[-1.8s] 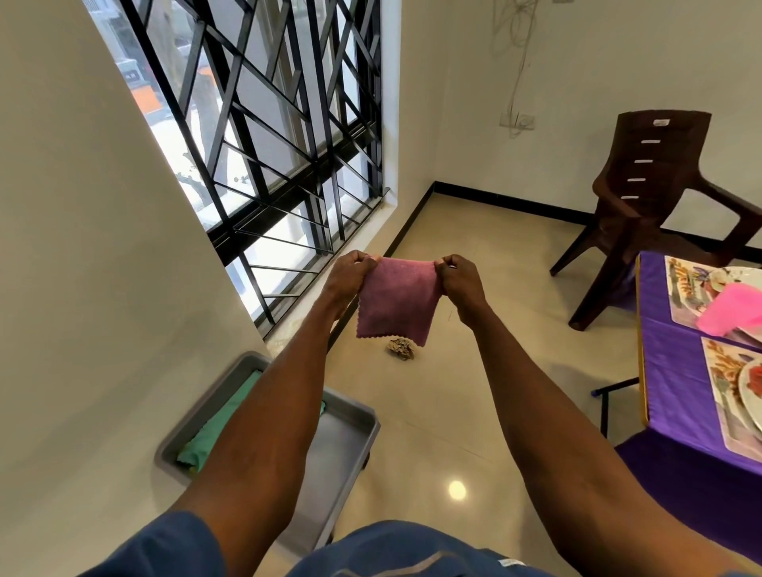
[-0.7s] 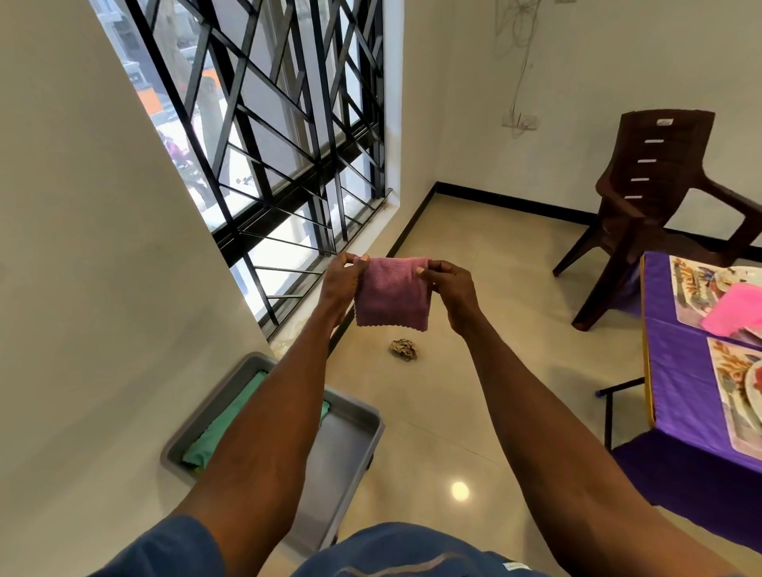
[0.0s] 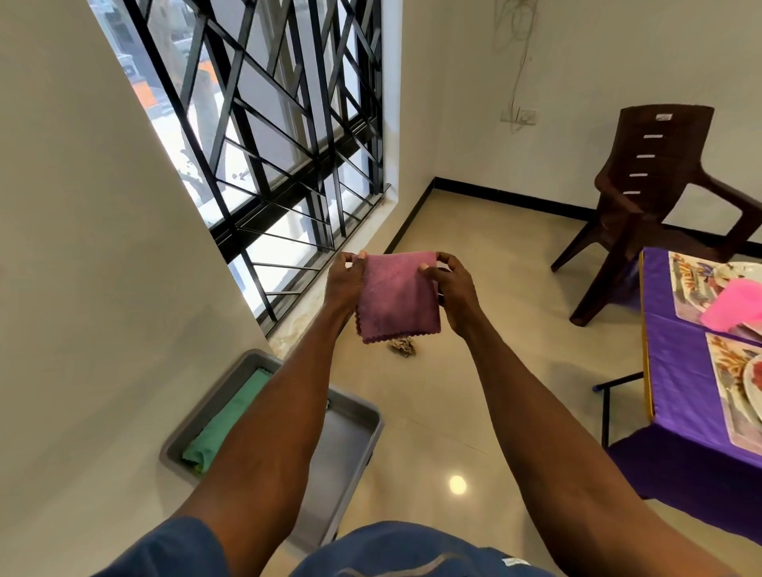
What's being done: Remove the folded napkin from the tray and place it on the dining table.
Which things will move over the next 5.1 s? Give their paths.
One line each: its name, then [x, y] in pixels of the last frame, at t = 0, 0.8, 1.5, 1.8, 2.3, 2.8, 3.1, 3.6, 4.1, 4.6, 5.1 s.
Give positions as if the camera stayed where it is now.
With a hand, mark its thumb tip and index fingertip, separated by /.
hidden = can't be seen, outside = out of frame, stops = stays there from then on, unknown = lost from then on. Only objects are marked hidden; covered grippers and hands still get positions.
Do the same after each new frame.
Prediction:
pink cloth napkin: [399, 296] [414, 333] [484, 314] [552, 292] [693, 326] outside outside outside outside outside outside
left hand: [362, 250]/[360, 264] [396, 334]/[400, 319] [469, 307]/[475, 297] [530, 292]/[545, 280] [662, 293]/[699, 291] outside outside outside outside outside outside
right hand: [420, 266]/[425, 257] [439, 346]/[436, 335] [507, 320]/[509, 306] [585, 317]/[588, 296] [756, 334]/[754, 329] outside outside outside outside outside outside

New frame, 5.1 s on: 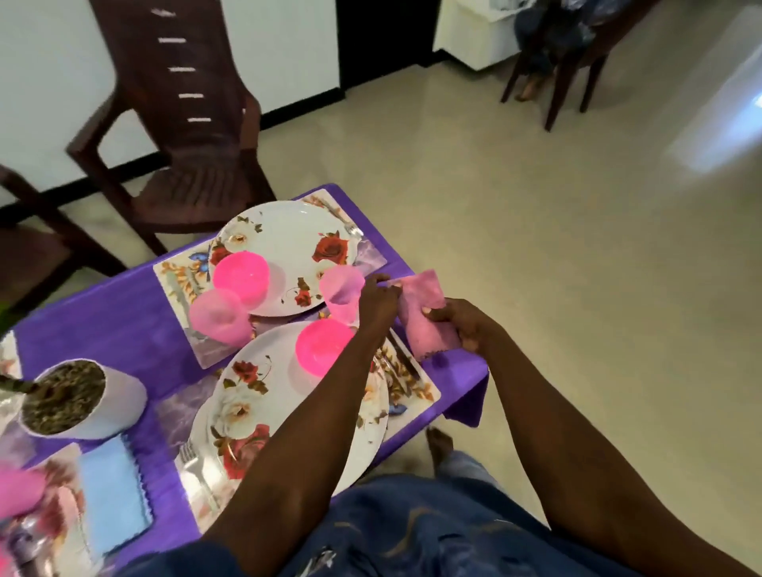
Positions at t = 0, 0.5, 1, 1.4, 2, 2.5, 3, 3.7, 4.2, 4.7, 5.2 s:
pink cloth napkin: [425, 314] [417, 307] [396, 312] [397, 311] [393, 304] [393, 304] [393, 304] hidden hidden hidden hidden
left hand: [396, 289]/[391, 279] [389, 305]/[390, 305] [375, 327]/[376, 328] [393, 328]/[388, 324] [395, 344]/[385, 333] [335, 468]/[324, 467] outside outside outside unknown
right hand: [422, 316]/[419, 313] [431, 306]/[426, 298] [405, 304]/[413, 280] [410, 333]/[394, 305] [418, 332]/[413, 322] [361, 436]/[349, 436] outside outside outside unknown

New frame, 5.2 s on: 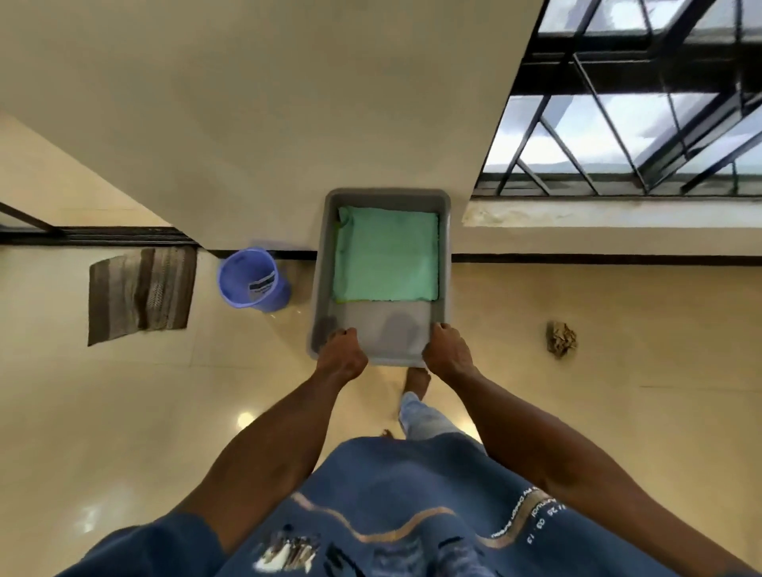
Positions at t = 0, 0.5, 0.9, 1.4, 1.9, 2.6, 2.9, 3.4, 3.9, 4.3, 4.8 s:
mint green cloth napkin: [387, 255] [387, 255] [387, 255] [384, 250] [383, 229] [391, 197] [402, 145] [405, 192] [402, 234] [400, 220] [398, 220]
left hand: [355, 352]/[353, 339] [366, 306]/[364, 295] [371, 302]/[372, 285] [371, 299]/[371, 286] [363, 249]/[367, 243] [339, 153]/[339, 149] [322, 120]/[326, 115] [349, 151]/[346, 157] [389, 193]/[390, 204] [393, 197]/[400, 189] [391, 196]/[400, 190]
right hand: [432, 347]/[430, 334] [436, 307]/[434, 300] [427, 294]/[428, 290] [419, 273]/[416, 277] [412, 234]/[406, 229] [428, 152]/[433, 153] [457, 123]/[456, 118] [454, 152]/[453, 155] [400, 201]/[397, 195] [397, 197]/[392, 188] [400, 197]/[392, 184]

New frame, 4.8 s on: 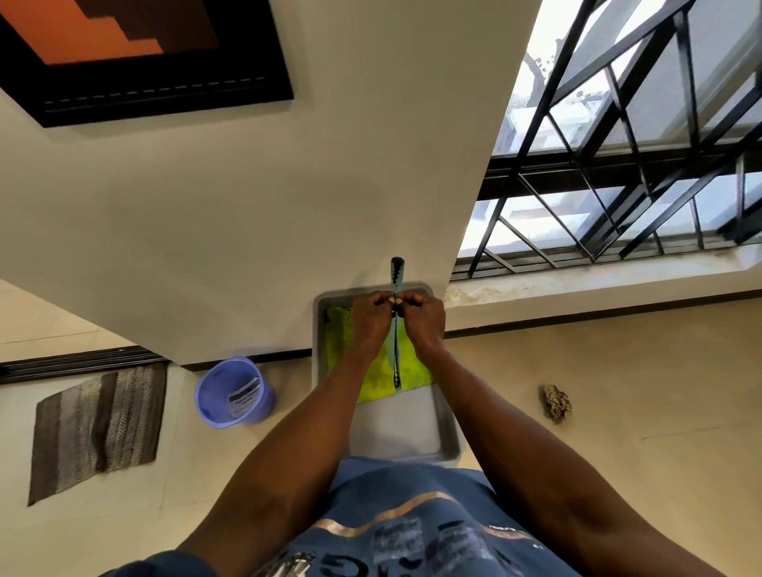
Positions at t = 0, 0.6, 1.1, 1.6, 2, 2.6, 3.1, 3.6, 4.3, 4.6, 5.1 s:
mint green cloth napkin: [396, 324] [395, 319] [377, 291] [366, 242] [381, 220] [408, 233] [372, 280] [375, 296] [374, 283] stops
left hand: [391, 306]/[399, 299] [389, 295]/[391, 292] [356, 268]/[361, 267] [312, 195]/[321, 196] [322, 149]/[310, 153] [368, 219]/[370, 218] [350, 232]/[347, 240] [347, 264]/[358, 275] [354, 268]/[351, 258] [348, 261]/[351, 255] [345, 260]/[343, 247]
right hand: [401, 307]/[393, 297] [405, 307]/[393, 294] [409, 280]/[420, 261] [396, 222]/[400, 215] [413, 190]/[401, 174] [430, 187]/[430, 168] [399, 259]/[418, 238] [405, 271]/[402, 264] [407, 268]/[409, 256] [404, 258]/[407, 248] [403, 260]/[404, 246]

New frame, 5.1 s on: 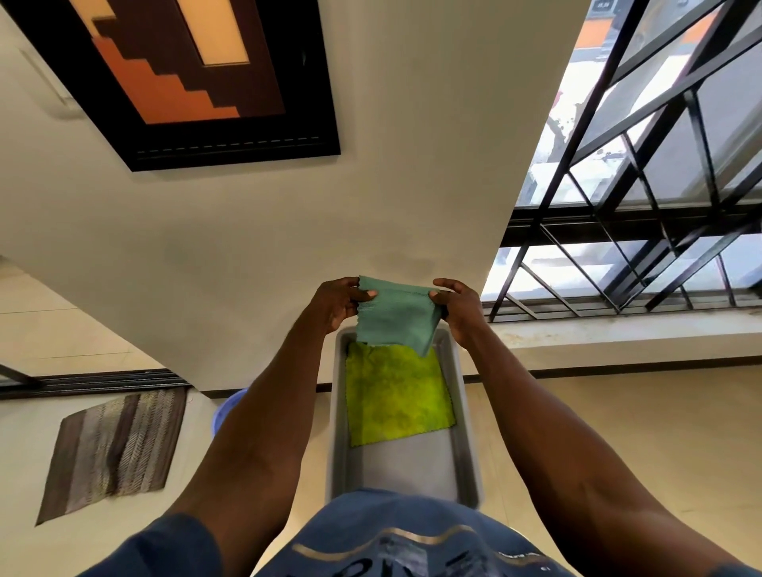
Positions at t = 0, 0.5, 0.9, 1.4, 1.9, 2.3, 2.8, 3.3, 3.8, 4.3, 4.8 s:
mint green cloth napkin: [396, 315] [394, 312] [394, 309] [403, 304] [400, 294] [396, 292] [396, 295] [417, 300] [431, 335] [508, 360] [733, 433]
left hand: [374, 296]/[373, 284] [366, 293]/[356, 280] [369, 298]/[367, 282] [370, 282]/[367, 271] [366, 285]/[366, 266] [360, 282]/[363, 262] [358, 277]/[363, 272] [378, 264]/[381, 267] [416, 314]/[424, 324] [486, 361]/[495, 350] [677, 400]/[704, 411]
right hand: [429, 299]/[431, 286] [428, 302]/[429, 289] [431, 297]/[427, 288] [439, 279]/[440, 270] [436, 286]/[436, 272] [434, 279]/[435, 269] [436, 282]/[433, 279] [457, 266]/[461, 262] [453, 335]/[453, 324] [537, 385]/[535, 360] outside

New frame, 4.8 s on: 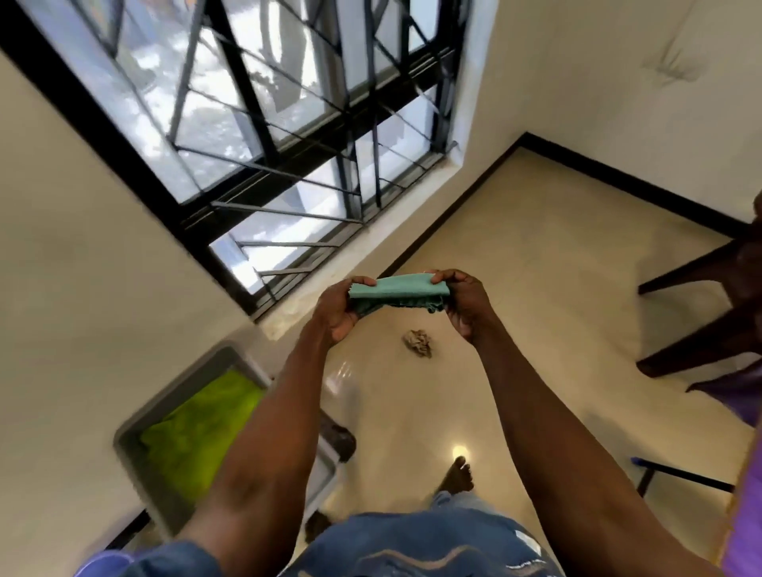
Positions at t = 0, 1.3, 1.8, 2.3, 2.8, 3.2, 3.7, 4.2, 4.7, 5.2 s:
mint green cloth napkin: [399, 292] outside outside outside outside outside outside outside outside outside
left hand: [365, 291]/[375, 290] outside outside outside outside outside outside outside outside outside
right hand: [436, 294]/[429, 285] outside outside outside outside outside outside outside outside outside

